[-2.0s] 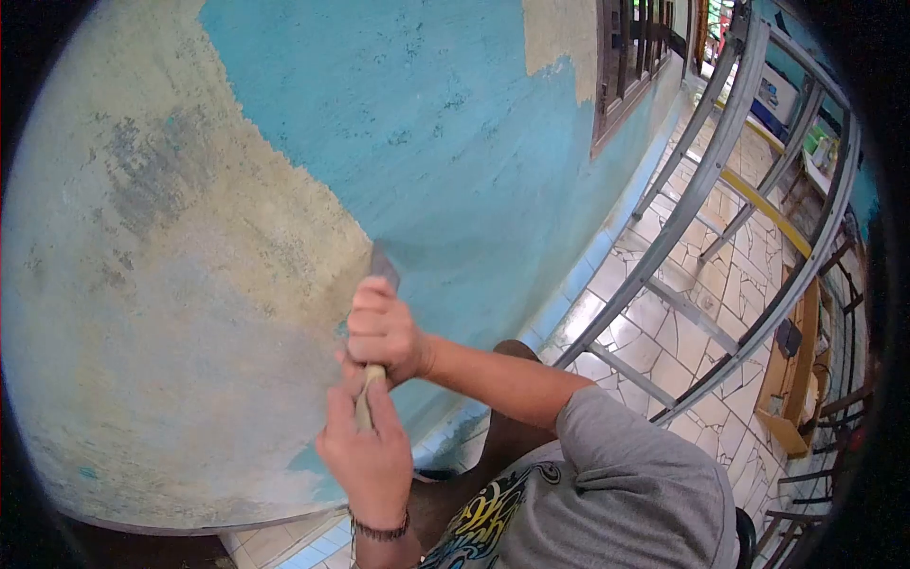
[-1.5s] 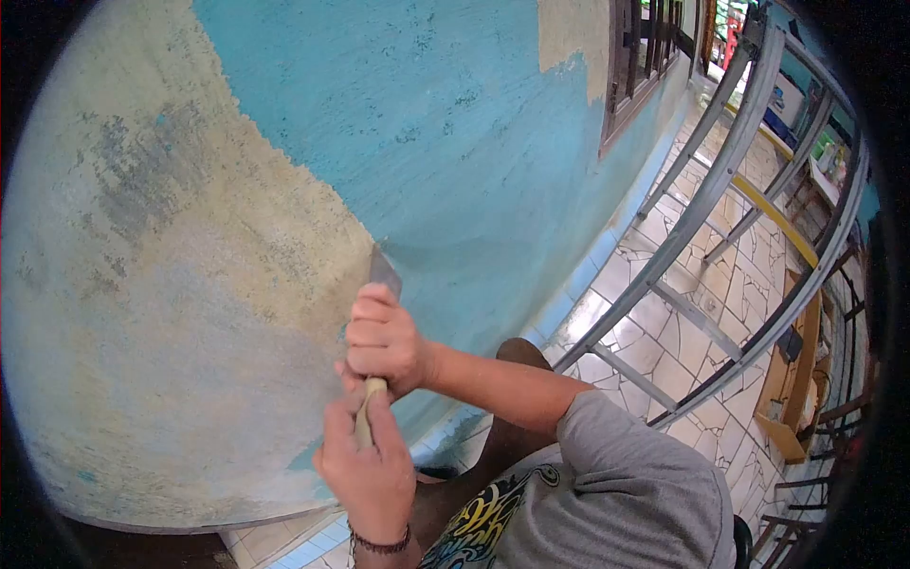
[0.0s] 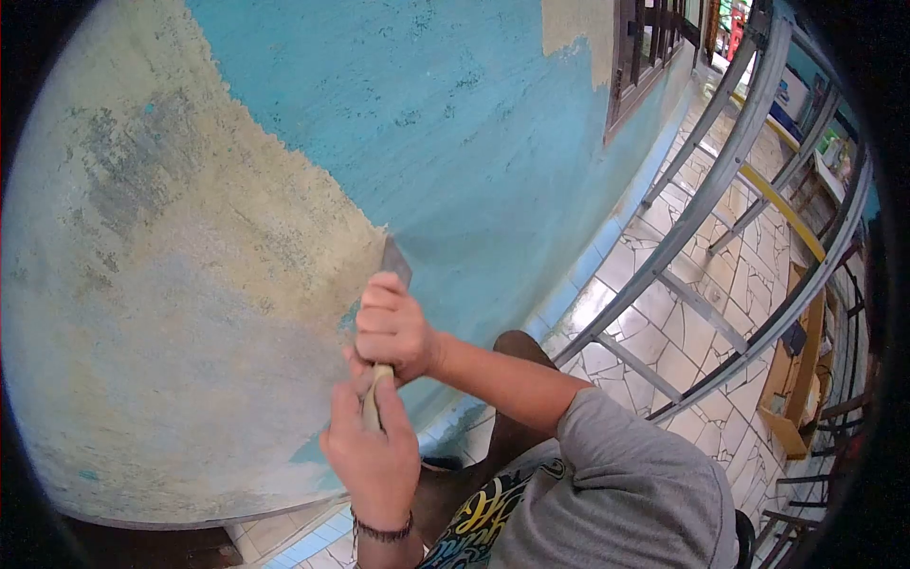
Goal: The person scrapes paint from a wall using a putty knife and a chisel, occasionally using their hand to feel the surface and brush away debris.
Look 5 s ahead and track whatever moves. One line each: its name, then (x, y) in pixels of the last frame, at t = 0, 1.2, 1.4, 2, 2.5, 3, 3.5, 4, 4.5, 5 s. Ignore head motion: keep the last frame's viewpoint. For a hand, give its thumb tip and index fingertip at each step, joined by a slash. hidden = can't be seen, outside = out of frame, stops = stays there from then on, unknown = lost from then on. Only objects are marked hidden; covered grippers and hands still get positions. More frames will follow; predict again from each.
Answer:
putty knife with cream handle: (384, 341) (393, 352) (394, 355) (398, 357) (393, 349) (387, 374) (378, 390) (364, 396) (369, 382) (389, 379)
left hand: (382, 386)/(376, 393) (392, 391)/(385, 396) (392, 397)/(384, 402) (397, 398)/(389, 408) (391, 398)/(382, 406) (385, 409)/(379, 420) (379, 417)/(373, 428) (367, 419)/(363, 436) (369, 412)/(364, 424) (389, 413)/(381, 421)
right hand: (353, 355)/(384, 352) (364, 358)/(395, 360) (364, 363)/(395, 364) (371, 361)/(397, 363) (364, 360)/(395, 366) (358, 377)/(388, 379) (356, 392)/(376, 388) (345, 384)/(369, 385) (350, 389)/(371, 383) (367, 378)/(390, 380)

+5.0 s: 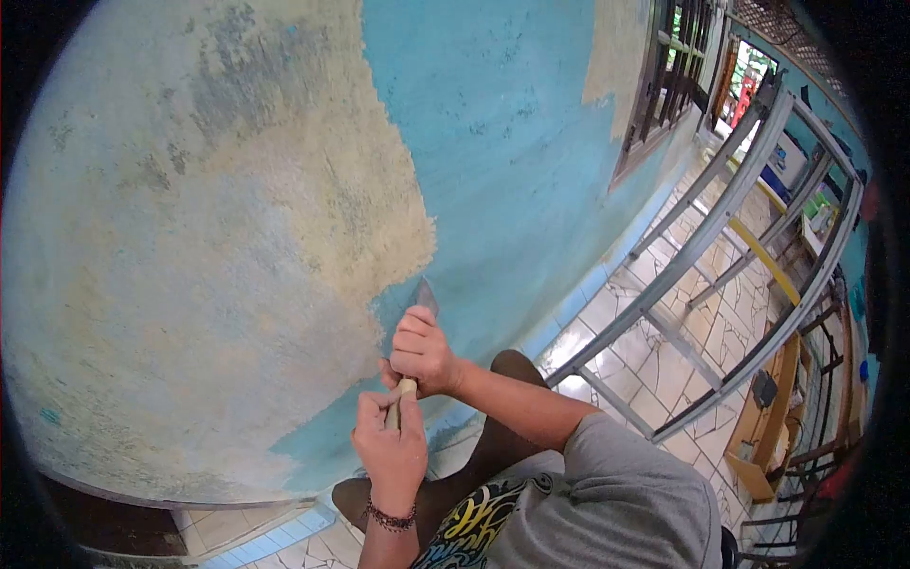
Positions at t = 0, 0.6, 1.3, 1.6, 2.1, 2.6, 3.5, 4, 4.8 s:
putty knife with cream handle: (411, 364) (411, 364) (400, 363) (396, 365) (391, 364) (399, 364) (409, 358) (405, 369) (524, 268)
left hand: (408, 397)/(397, 405) (407, 395)/(398, 405) (401, 402)/(387, 409) (398, 410)/(379, 398) (403, 400)/(386, 394) (404, 398)/(389, 398) (413, 400)/(397, 402) (410, 408)/(394, 406) (514, 331)/(448, 292)
right hand: (387, 362)/(412, 365) (387, 366)/(409, 366) (376, 361)/(402, 365) (367, 358)/(393, 364) (365, 356)/(397, 361) (370, 357)/(402, 363) (379, 354)/(411, 360) (382, 375)/(400, 369) (480, 272)/(470, 260)

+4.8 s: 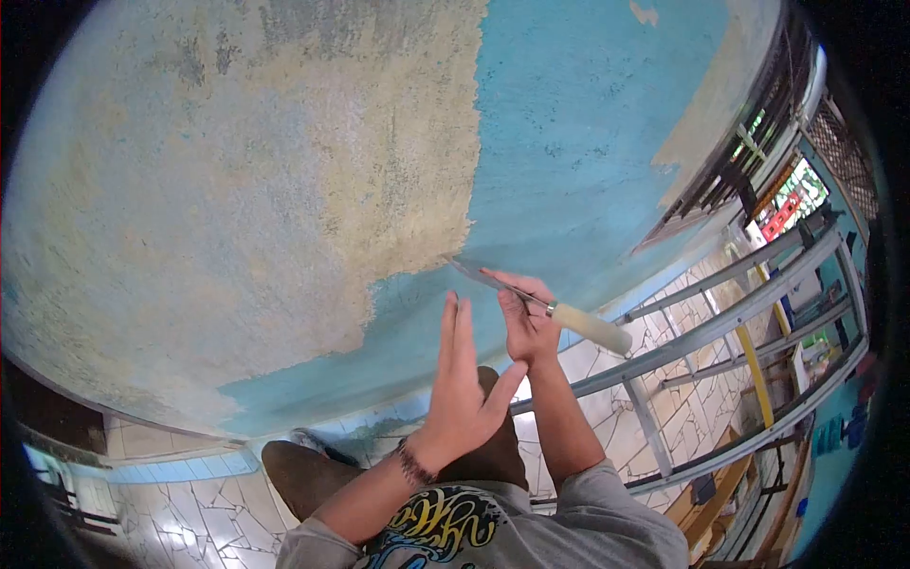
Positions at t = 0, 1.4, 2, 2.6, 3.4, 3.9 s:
putty knife with cream handle: (543, 306) (535, 276) (518, 280) (517, 273) (503, 282) (503, 277)
left hand: (514, 367)/(461, 304) (542, 323)/(457, 270) (529, 333)/(445, 285) (527, 337)/(448, 279) (517, 335)/(430, 279) (512, 345)/(429, 280)
right hand: (497, 293)/(492, 278) (485, 275)/(489, 266) (467, 284)/(466, 281) (470, 283)/(469, 277) (451, 283)/(448, 280) (452, 275)/(442, 273)

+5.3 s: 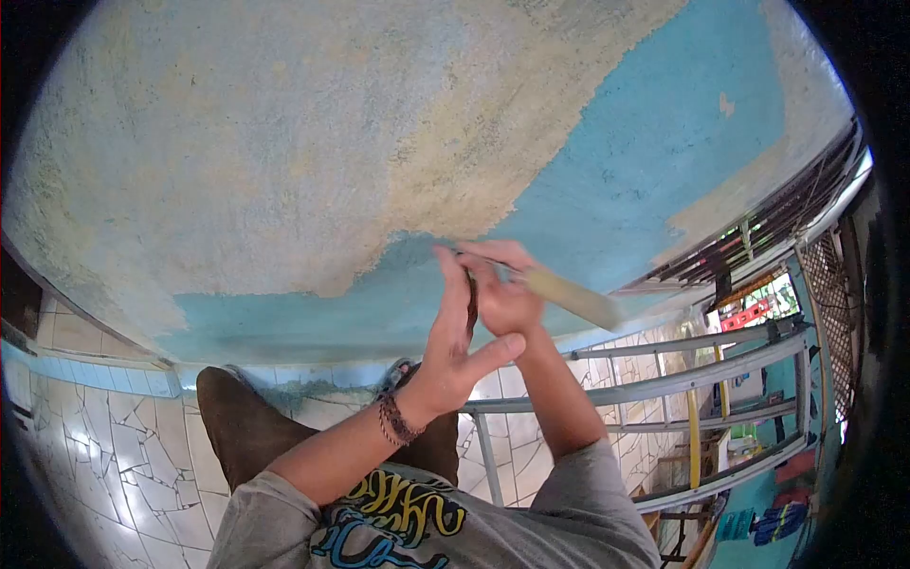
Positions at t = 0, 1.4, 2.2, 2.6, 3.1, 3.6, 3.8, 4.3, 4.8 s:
putty knife with cream handle: (523, 275) (513, 278) (553, 275) (559, 276) (533, 277) (539, 284) stops
left hand: (513, 340)/(449, 252) (508, 344)/(461, 254) (531, 338)/(489, 245) (528, 334)/(485, 248) (527, 332)/(487, 247) (529, 337)/(480, 251) stops
right hand: (469, 262)/(462, 253) (480, 261)/(470, 259) (501, 258)/(494, 249) (492, 259)/(492, 251) (490, 260)/(484, 255) (492, 264)/(490, 259) (492, 267)/(487, 260) (495, 258)/(489, 251) (503, 263)/(497, 259)

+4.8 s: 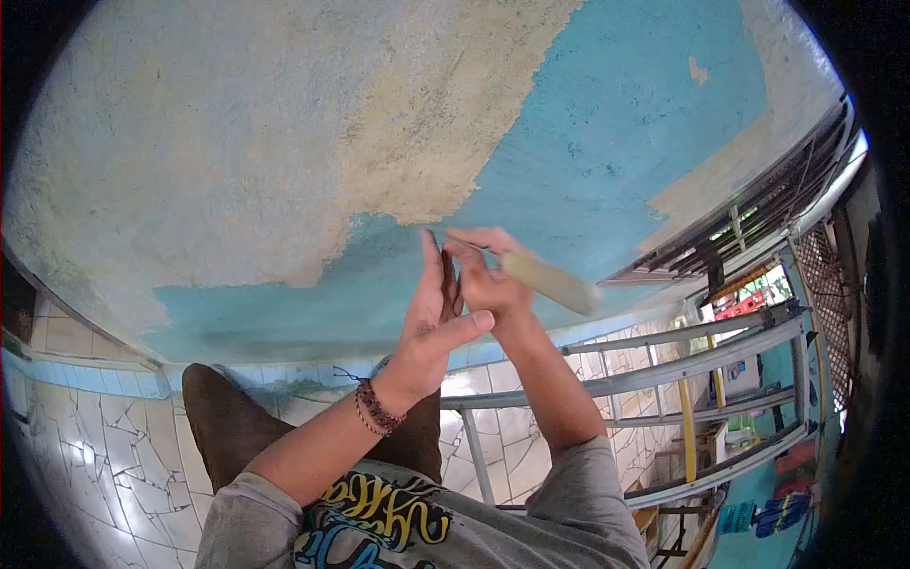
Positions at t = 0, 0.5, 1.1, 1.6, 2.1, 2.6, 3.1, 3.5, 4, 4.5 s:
putty knife with cream handle: (503, 259) (509, 257) (495, 253) (490, 245) (460, 253) (518, 255) (508, 250) (491, 252) (482, 250) (498, 242)
left hand: (486, 321)/(436, 230) (476, 317)/(425, 231) (482, 319)/(443, 228) (479, 319)/(442, 226) (456, 314)/(425, 232) (473, 319)/(441, 226) (465, 311)/(438, 226) (463, 324)/(437, 231) (442, 320)/(410, 225) (441, 324)/(406, 219)
right hand: (465, 242)/(458, 237) (447, 243)/(439, 240) (448, 238)/(443, 234) (442, 241)/(437, 236) (432, 243)/(423, 236) (443, 238)/(439, 233) (442, 240)/(432, 231) (443, 238)/(439, 228) (415, 240)/(408, 235) (425, 232)/(424, 227)

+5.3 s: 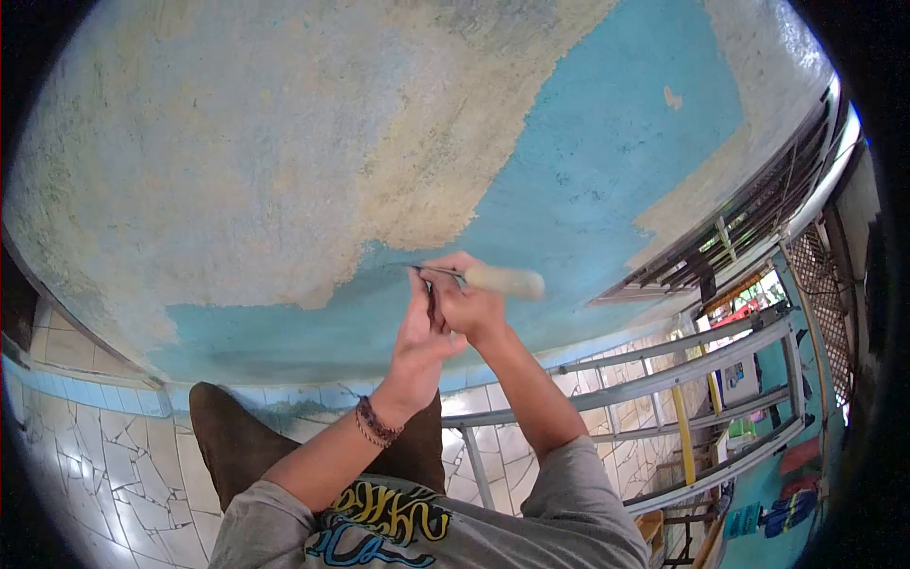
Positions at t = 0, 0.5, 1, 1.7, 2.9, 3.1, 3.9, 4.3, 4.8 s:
putty knife with cream handle: (466, 276) (498, 278) (471, 382) (464, 350) (415, 283) (417, 280) (421, 280) (434, 274) (424, 284)
left hand: (460, 343)/(430, 261) (466, 340)/(430, 263) (422, 305)/(422, 244) (404, 341)/(400, 314) (378, 330)/(391, 314) (379, 323)/(385, 312) (389, 321)/(387, 310) (397, 318)/(389, 303) (396, 324)/(387, 309)
right hand: (441, 272)/(433, 266) (458, 266)/(451, 261) (459, 370)/(456, 361) (455, 327)/(466, 305) (394, 242)/(413, 264) (397, 238)/(416, 261) (403, 237)/(420, 261) (408, 239)/(425, 267) (401, 247)/(419, 272)

